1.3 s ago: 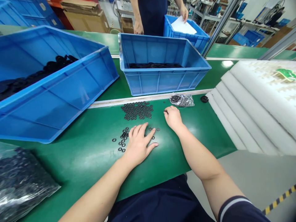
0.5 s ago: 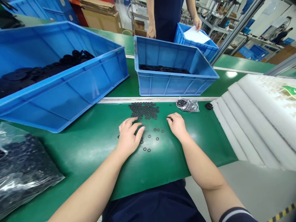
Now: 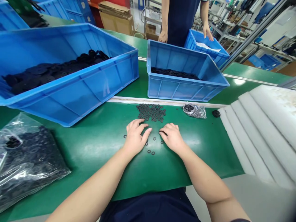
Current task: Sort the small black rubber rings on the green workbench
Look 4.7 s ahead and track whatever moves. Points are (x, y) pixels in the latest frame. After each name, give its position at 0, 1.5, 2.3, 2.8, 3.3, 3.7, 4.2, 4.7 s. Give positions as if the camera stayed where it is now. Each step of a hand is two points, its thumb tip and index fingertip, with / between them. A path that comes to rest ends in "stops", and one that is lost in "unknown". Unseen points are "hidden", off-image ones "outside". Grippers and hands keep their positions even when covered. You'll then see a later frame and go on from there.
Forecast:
left hand: (151, 128)/(149, 126) (148, 127)/(148, 125) (143, 122)/(142, 120) (145, 156)/(147, 149) (144, 144)/(142, 144) (145, 148)/(142, 149) (166, 150)/(165, 152) (138, 153)/(139, 152)
right hand: (160, 132)/(159, 133) (187, 113)/(185, 109) (184, 120)/(181, 119) (167, 152)/(163, 151) (168, 151)/(164, 148) (171, 152)/(170, 148) (176, 145)/(174, 146) (175, 146)/(173, 144)

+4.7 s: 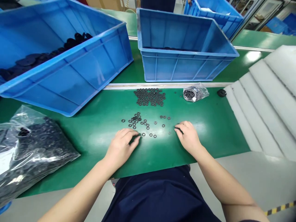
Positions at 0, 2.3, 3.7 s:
left hand: (139, 137)/(139, 136) (146, 142)/(144, 133) (149, 139)/(152, 135)
right hand: (176, 129)/(174, 128) (166, 126)/(165, 124) (184, 102)/(183, 102)

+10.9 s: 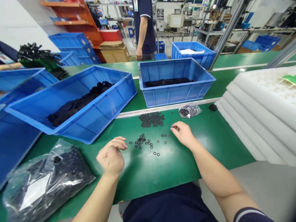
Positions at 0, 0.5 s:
left hand: (106, 153)/(121, 156) (126, 141)/(130, 148)
right hand: (172, 129)/(171, 130) (158, 156)/(159, 156)

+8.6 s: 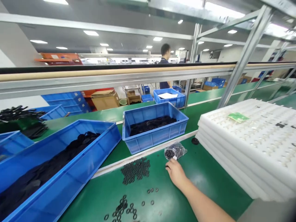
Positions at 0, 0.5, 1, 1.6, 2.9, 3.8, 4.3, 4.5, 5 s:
right hand: (168, 168)/(165, 168) (169, 169)/(164, 168) (167, 168)/(166, 167) (168, 168)/(168, 167) (166, 164)/(165, 165) (165, 164)/(165, 164) (167, 210)/(167, 209) (162, 214)/(161, 213) outside

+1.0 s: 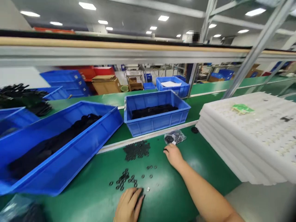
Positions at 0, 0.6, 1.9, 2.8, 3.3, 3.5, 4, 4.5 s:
right hand: (165, 152)/(163, 152) (166, 152)/(165, 152) (164, 149)/(163, 150) (163, 148)/(163, 149) (162, 186)/(163, 185) (158, 188)/(157, 187) (141, 194)/(140, 193) (139, 195)/(137, 194)

